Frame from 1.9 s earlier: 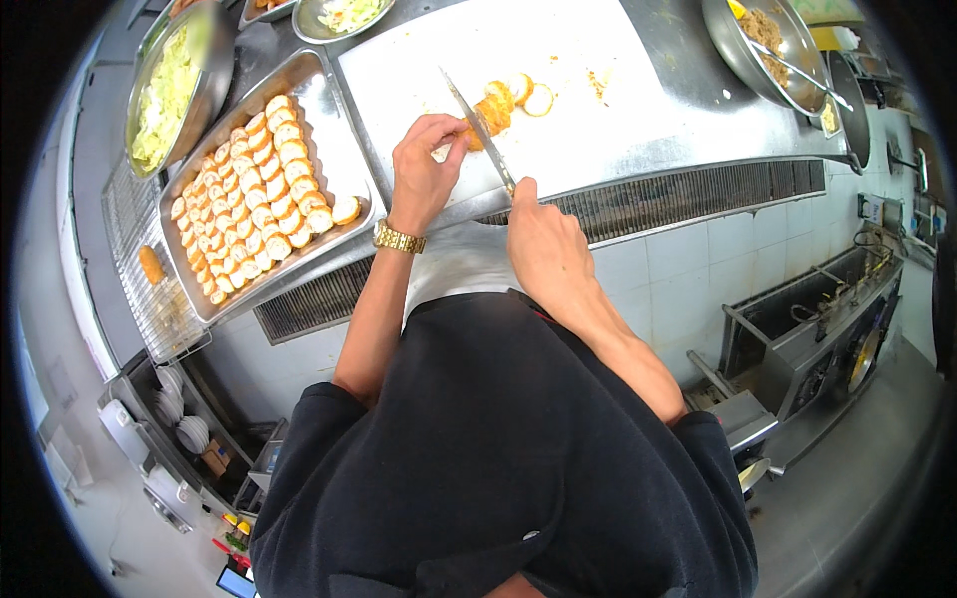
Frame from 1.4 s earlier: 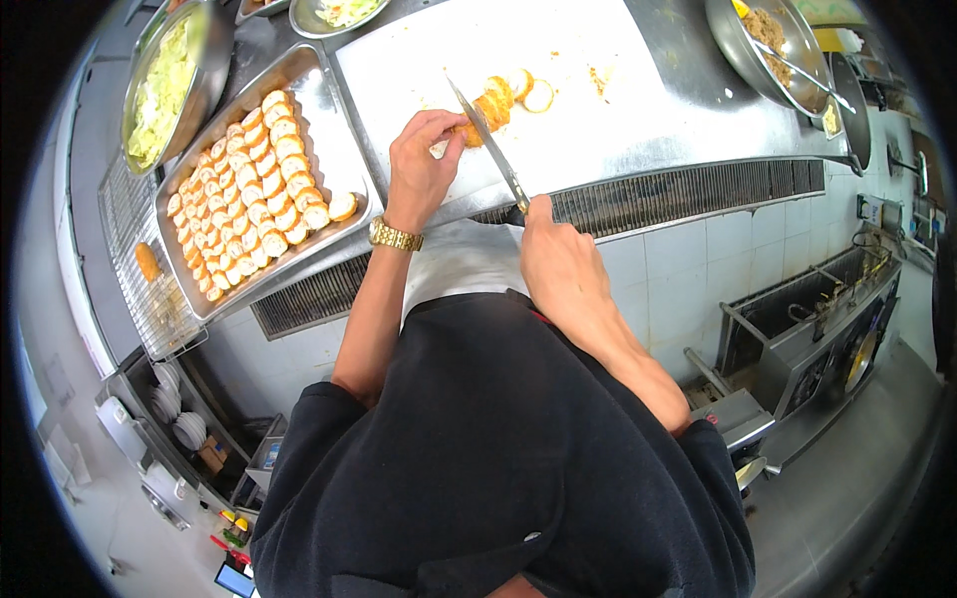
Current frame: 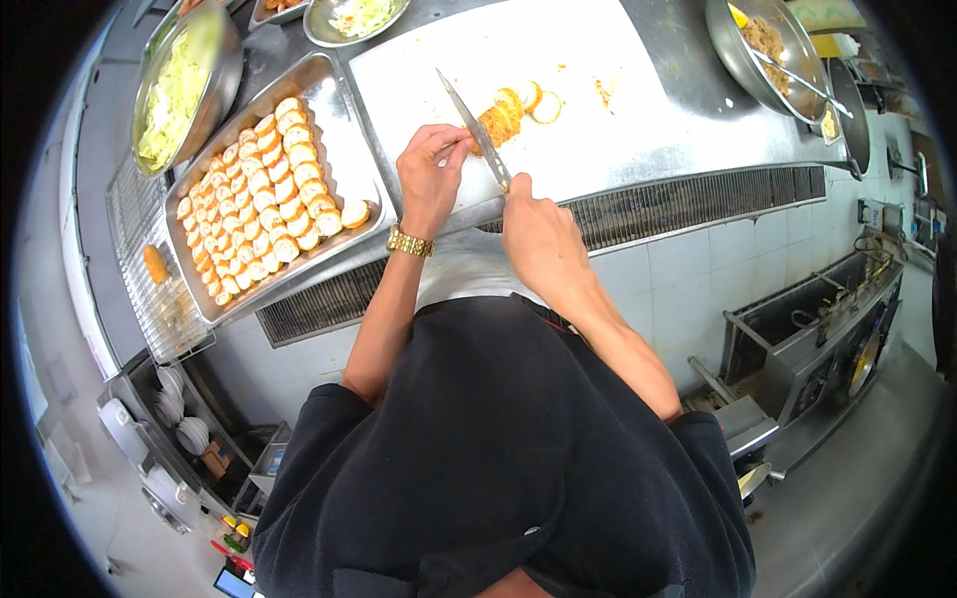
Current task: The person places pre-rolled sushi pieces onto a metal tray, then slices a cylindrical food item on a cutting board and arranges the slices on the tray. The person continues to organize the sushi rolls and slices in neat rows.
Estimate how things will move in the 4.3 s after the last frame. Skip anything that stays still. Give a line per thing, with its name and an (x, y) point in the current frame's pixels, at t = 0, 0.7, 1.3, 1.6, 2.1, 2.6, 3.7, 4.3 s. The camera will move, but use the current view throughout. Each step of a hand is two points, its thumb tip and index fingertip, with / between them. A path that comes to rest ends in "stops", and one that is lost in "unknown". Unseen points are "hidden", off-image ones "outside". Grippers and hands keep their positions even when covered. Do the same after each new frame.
kitchen knife with black handle: (489, 151) (479, 144) (468, 133) (569, 97) (593, 69) (572, 68) stops
fried roll end piece: hidden hidden hidden (461, 142) (371, 16) (381, 27) (381, 27) hidden
left hand: (468, 143)/(470, 133) (468, 141)/(466, 132) (462, 140)/(459, 129) (467, 154)/(457, 125) (383, 20)/(376, 7) (279, 89)/(275, 82) (304, 188)/(299, 170) (370, 196)/(361, 179)
right hand: (523, 213)/(525, 209) (508, 205)/(512, 199) (494, 189)/(499, 182) (577, 155)/(591, 161) (585, 127)/(595, 108) (498, 152)/(481, 133) (366, 178)/(366, 180) (399, 25)/(410, 15)

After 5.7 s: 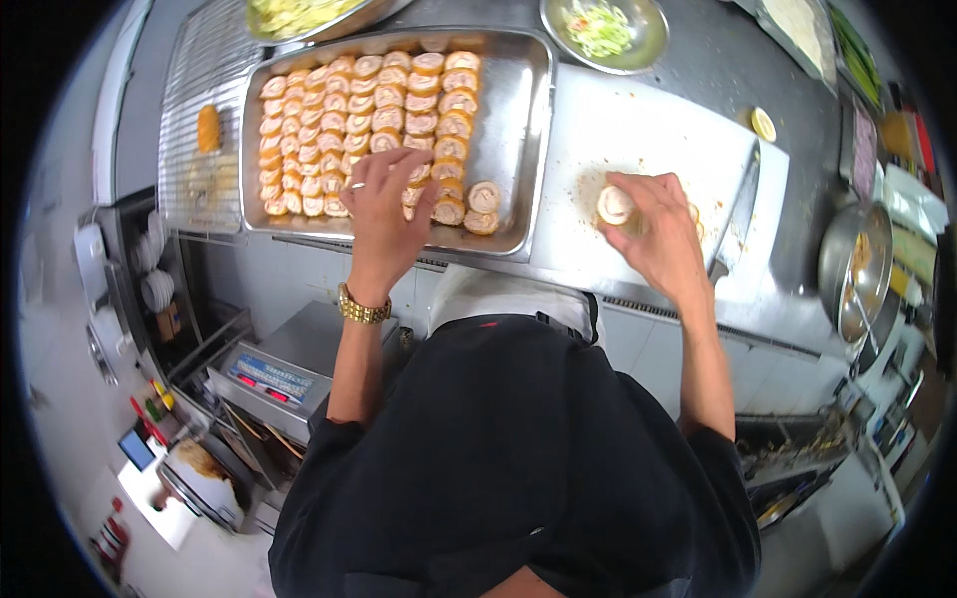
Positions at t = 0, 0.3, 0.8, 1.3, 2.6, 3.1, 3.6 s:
round roll slice: (615, 205) (512, 163) (488, 177) (476, 179) stops
round roll slice: hidden hidden hidden (640, 222) (489, 153) (486, 157) (478, 163)
left hand: (438, 186)/(436, 155) (494, 219)/(491, 181) (499, 219)/(463, 134) (502, 221)/(476, 125) (400, 171)/(354, 130) (389, 154)/(361, 118) (375, 162)/(355, 133)
right hand: (609, 229)/(612, 182) (513, 187)/(519, 145) (505, 192)/(498, 158) (546, 177)/(541, 145) (490, 178)/(510, 142) (487, 179)/(503, 152) (641, 204)/(641, 171)

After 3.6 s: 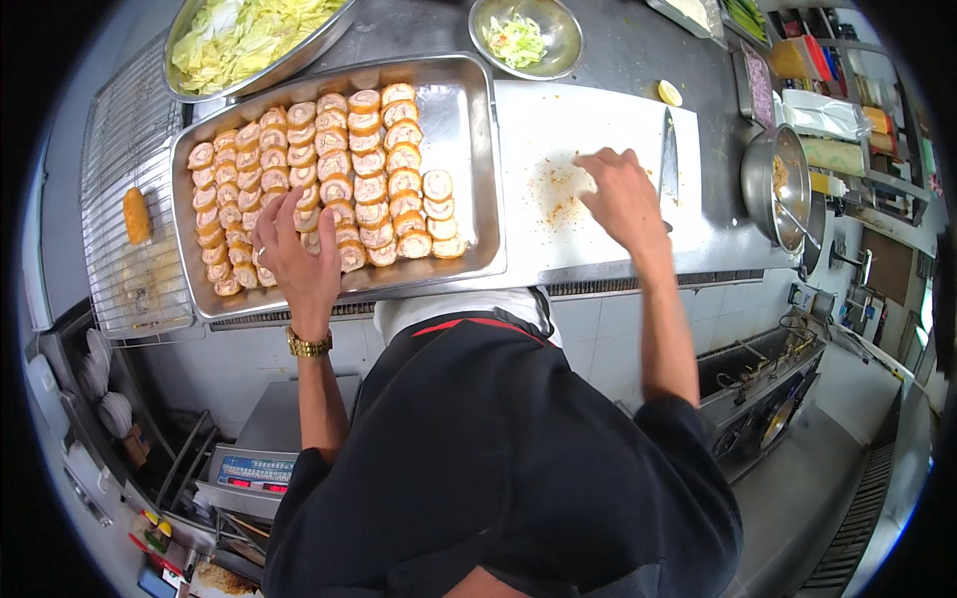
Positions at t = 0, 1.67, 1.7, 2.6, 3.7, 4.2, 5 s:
round roll slice: hidden (613, 191) (613, 191) (454, 130) (436, 139) stops
round roll slice: hidden (626, 194) (626, 194) (626, 194) (608, 164) (443, 112) (434, 117)
left hand: (327, 213)/(302, 186) (305, 209)/(276, 182) (304, 207)/(276, 180) (315, 207)/(284, 182) (280, 218)/(254, 201) (283, 235)/(252, 219) (267, 232)/(243, 217)
right hand: (586, 191)/(579, 163) (436, 186)/(434, 155) (440, 180)/(438, 148) (462, 158)/(465, 127) (609, 181)/(609, 158) (448, 127)/(449, 99) (615, 172)/(622, 148)

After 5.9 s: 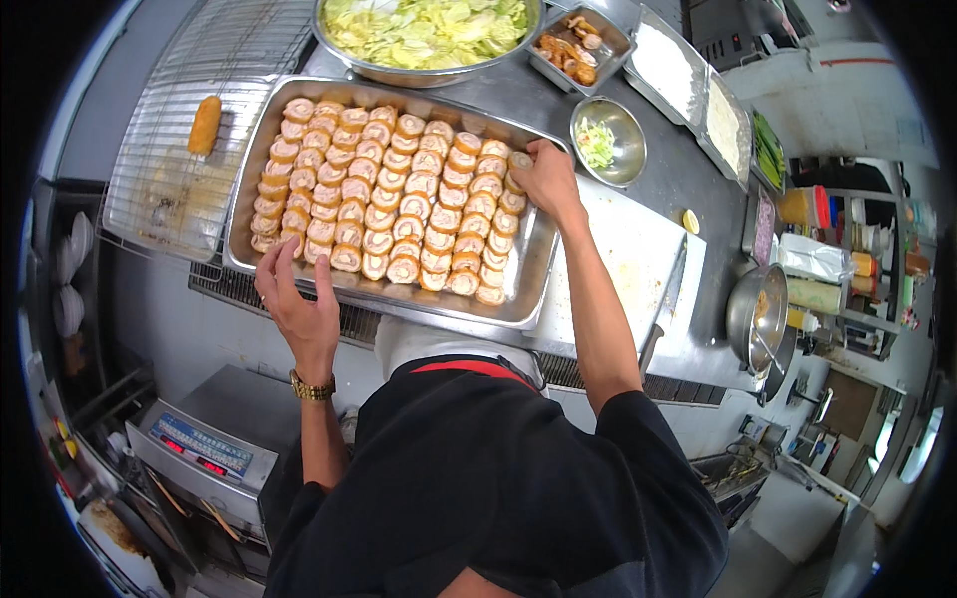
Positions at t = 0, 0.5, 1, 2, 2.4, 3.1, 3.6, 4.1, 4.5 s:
left hand: (320, 259)/(296, 236) (307, 251)/(285, 226) (280, 266)/(256, 251) (267, 229)/(263, 208) (268, 244)/(260, 216) (295, 256)/(285, 229) (322, 272)/(311, 246) (394, 310)/(374, 267) (433, 330)/(416, 282)
right hand: (514, 169)/(531, 149) (524, 173)/(547, 154) (511, 258)/(519, 254) (543, 338)/(546, 321) (530, 336)/(536, 319) (525, 342)/(531, 326) (530, 343)/(535, 327) (530, 350)/(537, 335) (531, 355)/(537, 339)

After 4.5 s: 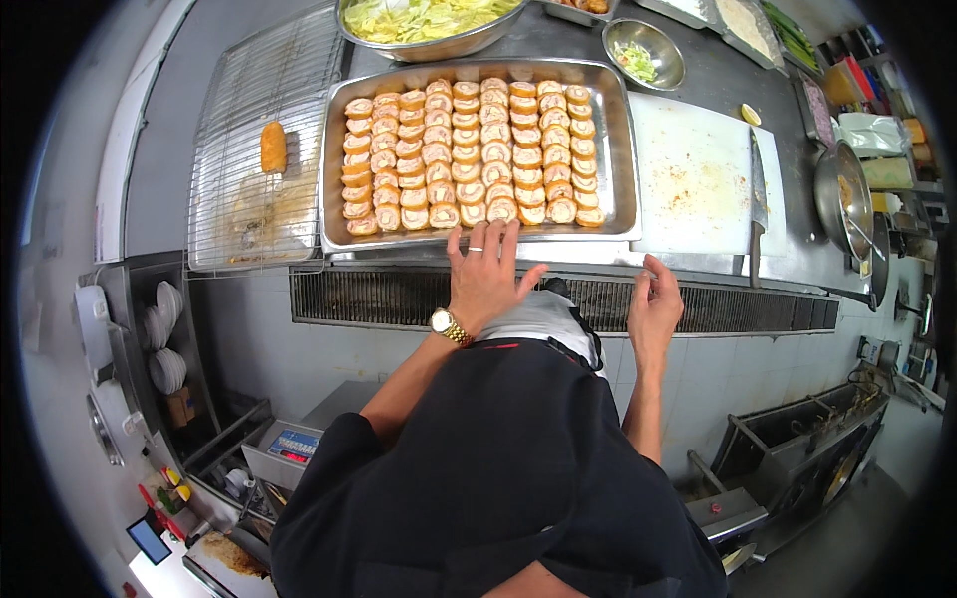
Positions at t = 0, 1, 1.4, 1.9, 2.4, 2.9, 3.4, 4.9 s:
kitchen knife with black handle: (758, 205) (758, 205) (758, 205) (759, 205) (763, 205) (736, 209) (744, 220) (723, 221)
golden fried roll: (274, 148) (274, 148) (272, 136) (430, 120) (690, 181) (704, 176) (705, 212) (707, 211)
left hand: (544, 267)/(516, 223) (400, 135)/(381, 109) (288, 140)/(264, 128) (450, 132)/(427, 77) (692, 172)/(669, 160) (704, 184)/(688, 163) (695, 227)/(711, 212) (695, 224)/(711, 208)
right hand: (645, 274)/(647, 258) (668, 264)/(671, 246) (700, 282)/(706, 268) (744, 238)/(760, 233) (751, 236)/(749, 235) (729, 238)/(727, 243) (734, 265)/(737, 267) (714, 269)/(715, 266)

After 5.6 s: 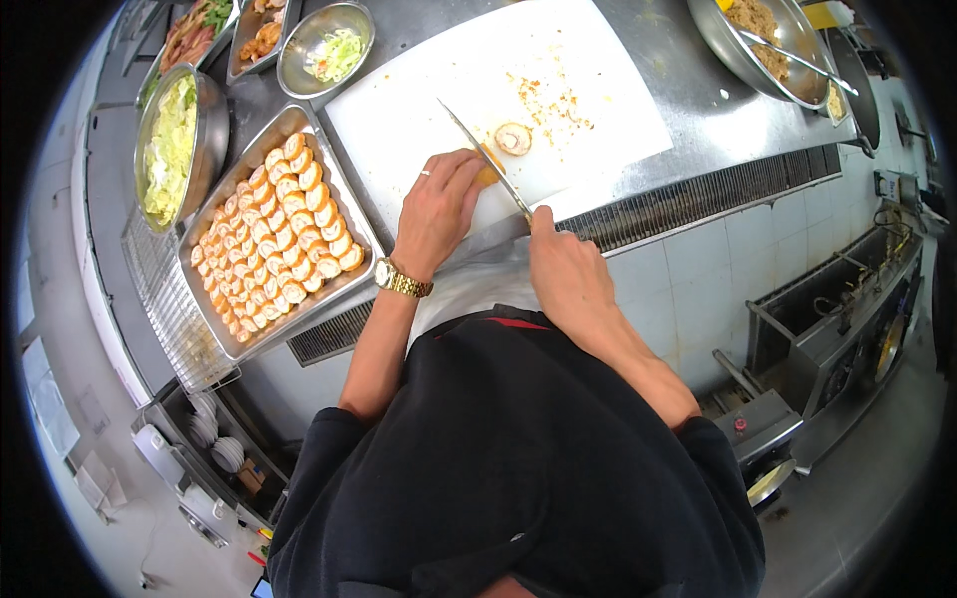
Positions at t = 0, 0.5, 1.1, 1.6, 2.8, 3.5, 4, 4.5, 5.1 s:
kitchen knife with black handle: (501, 176) (503, 178) (496, 165) (490, 176) (485, 181) (480, 182) (487, 194) (471, 181) (465, 181)
golden fried roll: (481, 170) (480, 172) (473, 168) (473, 178) (469, 177) (469, 178) (468, 177) (459, 180) (455, 180)
left hand: (476, 186)/(480, 162) (476, 183)/(480, 160) (470, 189)/(473, 166) (467, 187)/(471, 164) (462, 193)/(465, 168) (462, 191)/(462, 168) (462, 189)/(463, 168) (453, 192)/(451, 172) (451, 186)/(450, 168)
right hand: (547, 243)/(549, 236) (543, 237)/(545, 231) (537, 231)/(540, 223) (535, 245)/(538, 236) (533, 249)/(534, 238) (523, 252)/(524, 237) (520, 247)/(523, 241) (515, 252)/(522, 245) (510, 247)/(511, 238)

